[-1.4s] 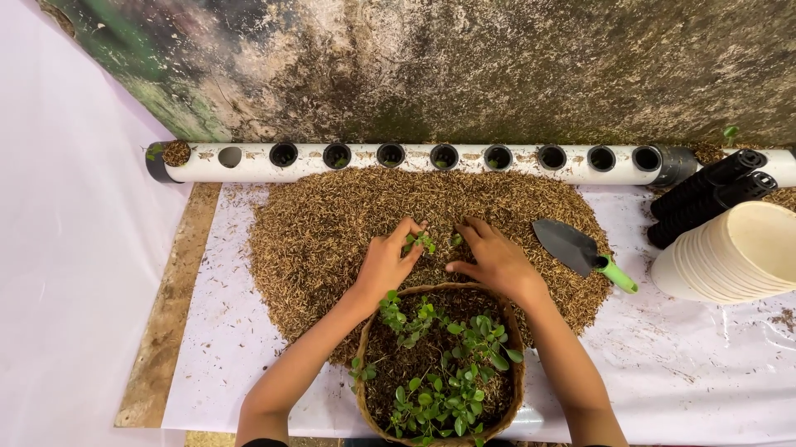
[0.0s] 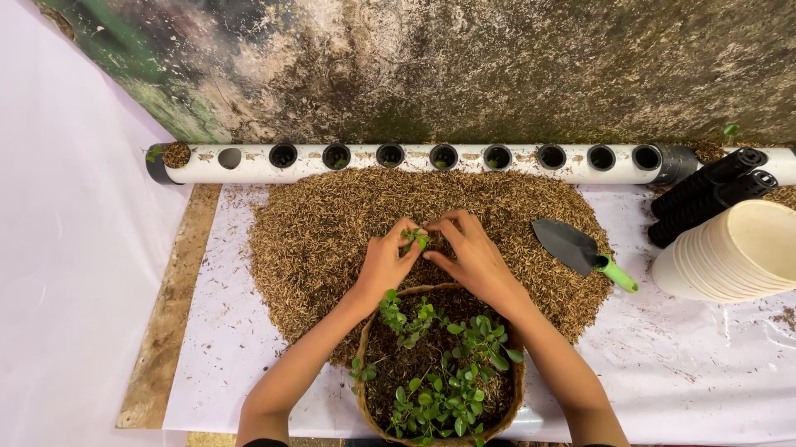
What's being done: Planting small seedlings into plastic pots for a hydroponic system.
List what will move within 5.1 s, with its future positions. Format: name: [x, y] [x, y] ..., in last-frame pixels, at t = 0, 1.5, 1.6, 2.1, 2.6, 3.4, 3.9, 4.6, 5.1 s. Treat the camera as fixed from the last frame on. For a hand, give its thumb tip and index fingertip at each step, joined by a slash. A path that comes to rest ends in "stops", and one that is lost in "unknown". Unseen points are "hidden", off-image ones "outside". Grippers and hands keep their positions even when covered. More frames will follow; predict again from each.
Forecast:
small black net pot with seedling: [417, 245] [418, 245] [418, 245] [418, 246] [418, 245] [415, 240] [418, 238] [426, 235] [428, 233]
left hand: [417, 244]/[420, 240] [422, 245]/[421, 243] [422, 245]/[421, 243] [421, 245]/[420, 242] [418, 244]/[421, 241] [426, 249]/[417, 223] [435, 255]/[427, 226] stops
right hand: [430, 254]/[429, 229] [439, 254]/[436, 243] [440, 250]/[435, 241] [444, 239]/[429, 224] [442, 262]/[433, 228] [471, 252]/[464, 240] [453, 235]/[432, 209] [440, 248]/[436, 219] [442, 254]/[436, 229]

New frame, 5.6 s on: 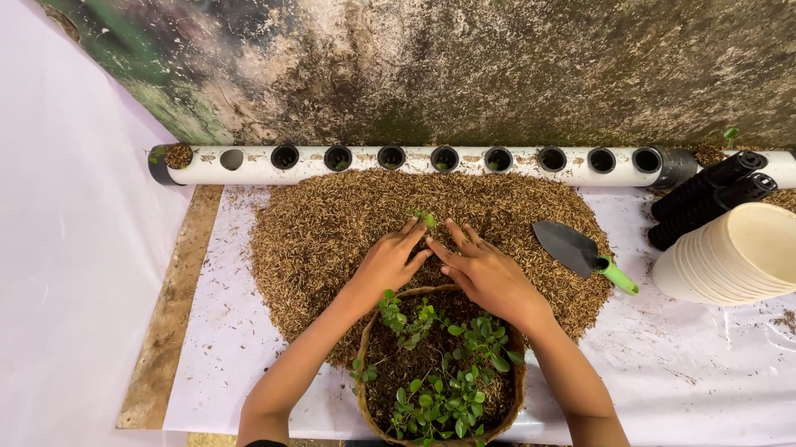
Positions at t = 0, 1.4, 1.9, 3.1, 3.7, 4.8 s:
right hand: [444, 270]/[433, 245] [438, 259]/[434, 224] [438, 262]/[438, 225] [433, 281]/[419, 252] [441, 269]/[439, 230] [457, 243]/[450, 216]

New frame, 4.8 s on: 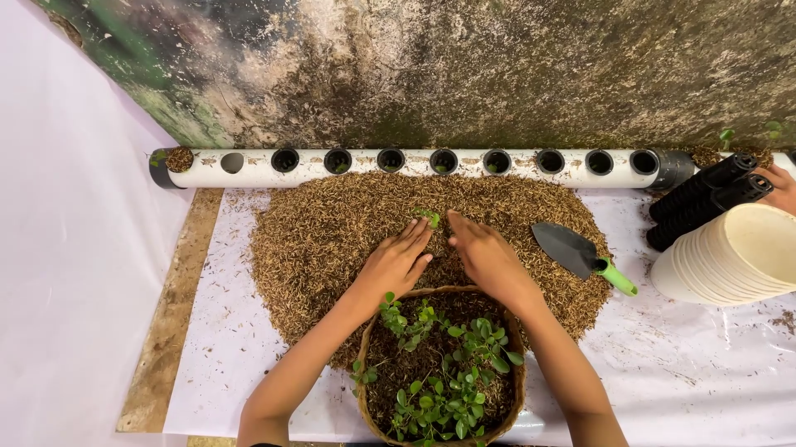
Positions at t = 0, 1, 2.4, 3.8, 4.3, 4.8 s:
right hand: [456, 246]/[449, 219] [452, 230]/[442, 220] [450, 249]/[443, 233] [453, 263]/[442, 233] [448, 280]/[433, 246] [437, 262]/[434, 215]

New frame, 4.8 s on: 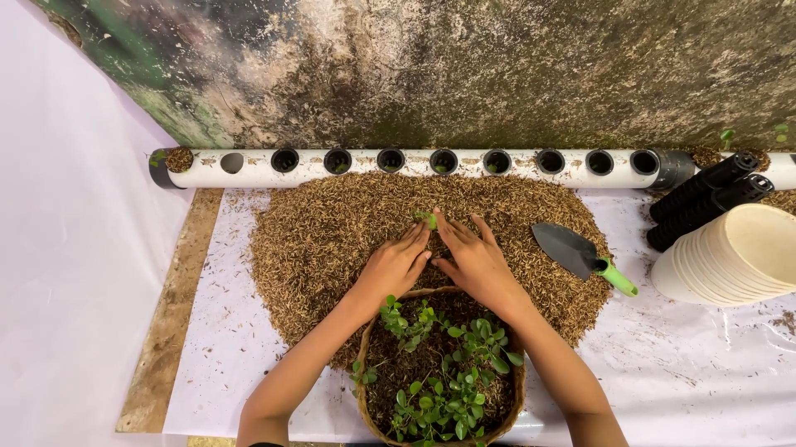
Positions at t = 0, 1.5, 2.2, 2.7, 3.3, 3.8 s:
small black net pot with seedling: [428, 235] [443, 233] [441, 234] [434, 235] [417, 230] [405, 223]
left hand: [430, 254]/[432, 233] [431, 257]/[433, 254] [431, 259]/[426, 251] [429, 260]/[427, 212] [428, 249]/[413, 214] [422, 240]/[398, 201]
right hand: [438, 262]/[434, 214] [447, 249]/[444, 203] [445, 254]/[442, 207] [439, 257]/[441, 203] [448, 239]/[450, 225] [465, 228]/[452, 215]

